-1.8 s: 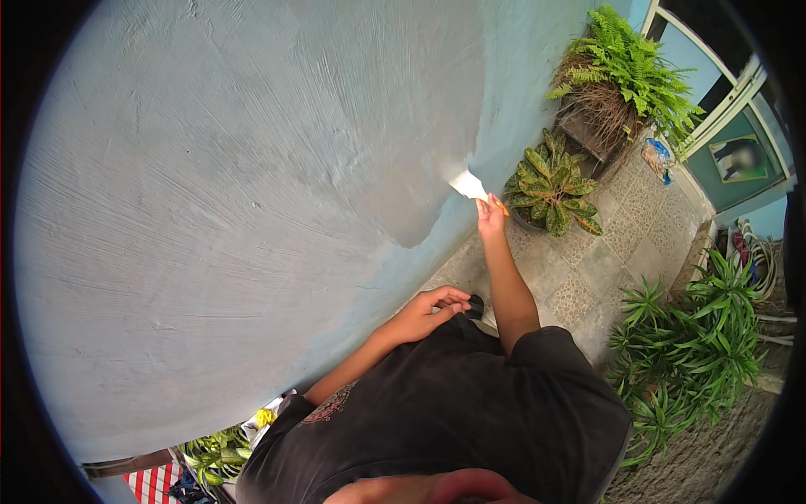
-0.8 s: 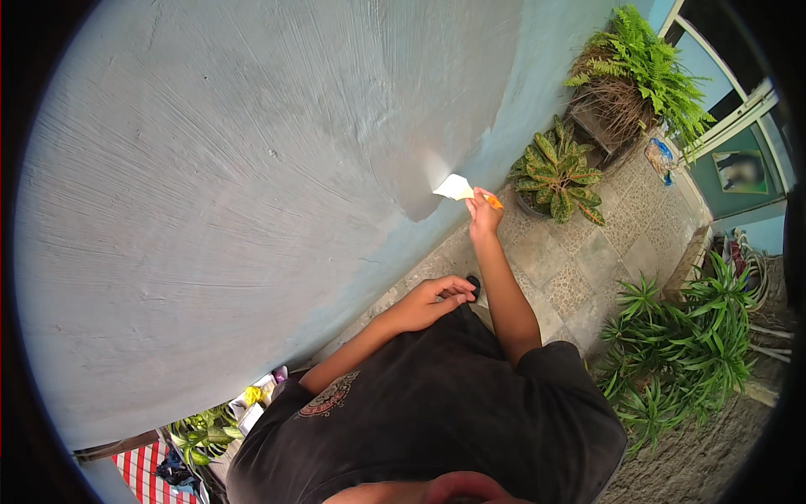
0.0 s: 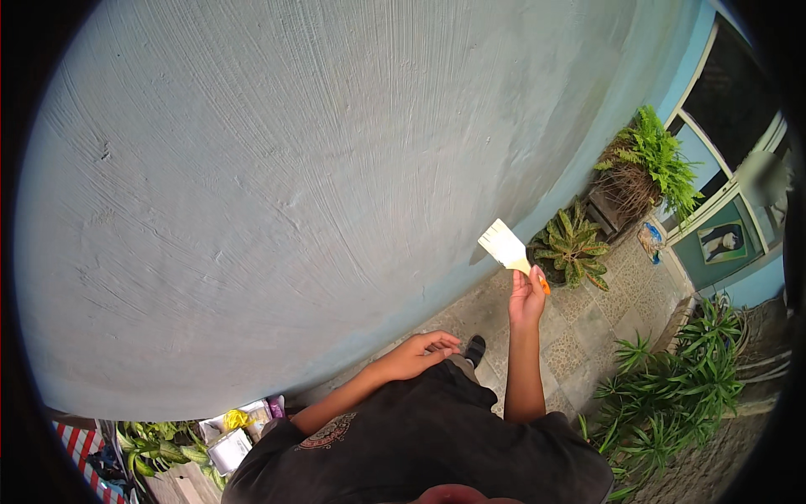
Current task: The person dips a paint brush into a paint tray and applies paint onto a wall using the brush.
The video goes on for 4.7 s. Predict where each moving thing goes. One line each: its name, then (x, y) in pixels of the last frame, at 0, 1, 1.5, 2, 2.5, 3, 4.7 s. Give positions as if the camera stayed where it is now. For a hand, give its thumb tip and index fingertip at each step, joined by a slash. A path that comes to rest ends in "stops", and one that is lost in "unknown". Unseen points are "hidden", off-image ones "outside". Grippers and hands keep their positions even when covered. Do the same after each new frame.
paint brush with orange handle: (513, 255) (528, 226) (483, 251) (439, 306) (360, 362) (311, 393) (272, 470)
left hand: (447, 353)/(458, 344) (505, 318)/(512, 308) (493, 326)/(496, 312) (464, 381)/(467, 366) (422, 428)/(423, 412) (384, 430)/(382, 413) unknown
right hand: (535, 269)/(534, 266) (561, 225)/(560, 221) (511, 238)/(511, 233) (472, 290)/(472, 284) (385, 345)/(384, 340) (322, 385)/(319, 383) (274, 462)/(269, 462)

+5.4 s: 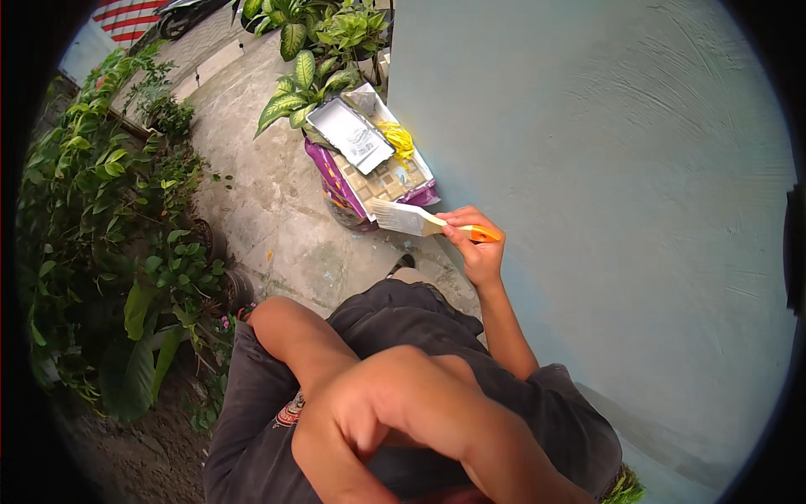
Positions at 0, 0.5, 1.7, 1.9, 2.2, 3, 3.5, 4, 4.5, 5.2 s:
paint brush with orange handle: (428, 224) (463, 142) (367, 130) (360, 146) (367, 140) (368, 140) (363, 147) (377, 142) (402, 207) (401, 395)
left hand: outside (491, 235)/(526, 233) (306, 195)/(331, 220) (301, 187)/(327, 213) (303, 189)/(331, 211) (324, 179)/(348, 184) (318, 181)/(341, 185) (315, 187)/(336, 193) (329, 239)/(348, 252) (343, 419)/(348, 428)
right hand: (445, 229)/(448, 224) (481, 144)/(481, 141) (363, 130)/(367, 128) (357, 149)/(359, 147) (365, 139)/(368, 139) (367, 139)/(369, 138) (362, 147)/(365, 145) (381, 138)/(384, 139) (417, 214)/(419, 213) (394, 411)/(393, 410)

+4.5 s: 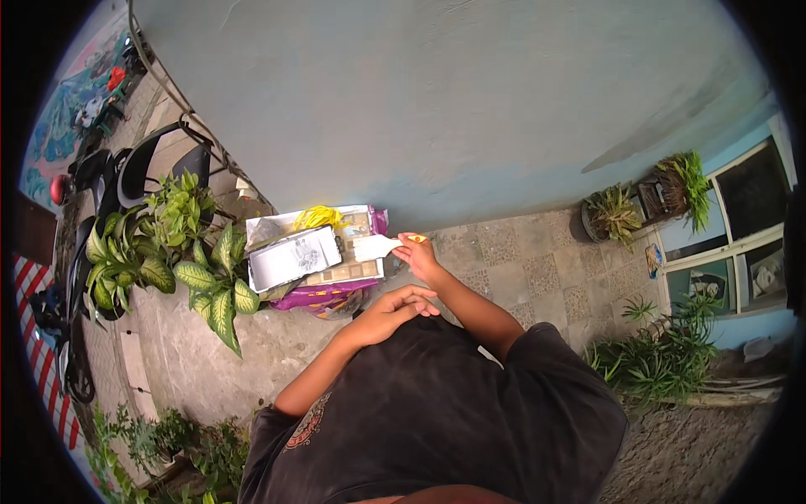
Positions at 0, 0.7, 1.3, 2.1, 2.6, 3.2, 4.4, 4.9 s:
paint brush with orange handle: (388, 244) (541, 316) (566, 313) (608, 281) (643, 248) (642, 211) (661, 167) (717, 120)
left hand: (422, 306)/(437, 296) (561, 357)/(567, 358) (591, 341)/(593, 346) (632, 284)/(634, 290) (651, 273)/(651, 277) (654, 248)/(654, 254) (666, 211)/(664, 215) (667, 214)/(666, 216)
right hand: (401, 234)/(400, 233) (552, 327)/(550, 327) (573, 329)/(571, 328) (615, 299)/(612, 299) (650, 265)/(646, 263) (652, 229)/(647, 225) (672, 177)/(668, 173) (718, 128)/(720, 127)

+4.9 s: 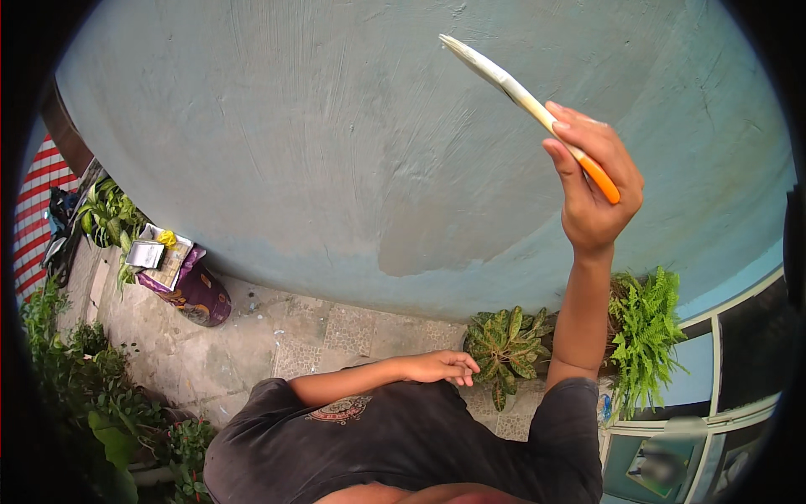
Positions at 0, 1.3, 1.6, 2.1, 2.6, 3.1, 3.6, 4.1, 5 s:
paint brush with orange handle: (526, 102) outside (398, 152) outside (525, 25) (484, 122) (407, 170) (425, 147) (481, 81)
left hand: (467, 371)/(478, 372) (418, 381)/(431, 381) (411, 378)/(426, 377) (408, 381)/(423, 381) (407, 387)/(421, 387) (397, 382)/(413, 381) (394, 377)/(411, 377) unknown
right hand: (553, 135)/(560, 124) outside (412, 184)/(410, 186) (511, 23)/(504, 15) (528, 58)/(529, 49) (498, 126)/(500, 123) (408, 207)/(405, 205) unknown

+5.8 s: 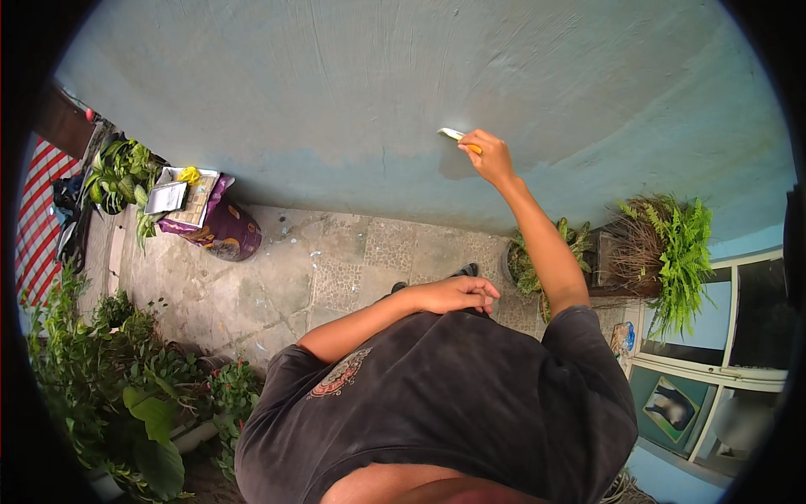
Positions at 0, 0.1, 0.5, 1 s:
paint brush with orange handle: (458, 137) (483, 112) (510, 177) (543, 202)
left hand: (488, 300)/(498, 298) (486, 300)/(495, 299) (492, 298)/(500, 295) (497, 315)/(499, 308)
right hand: (462, 146)/(463, 144) (488, 125)/(488, 121) (522, 189)/(526, 185) (553, 218)/(555, 214)

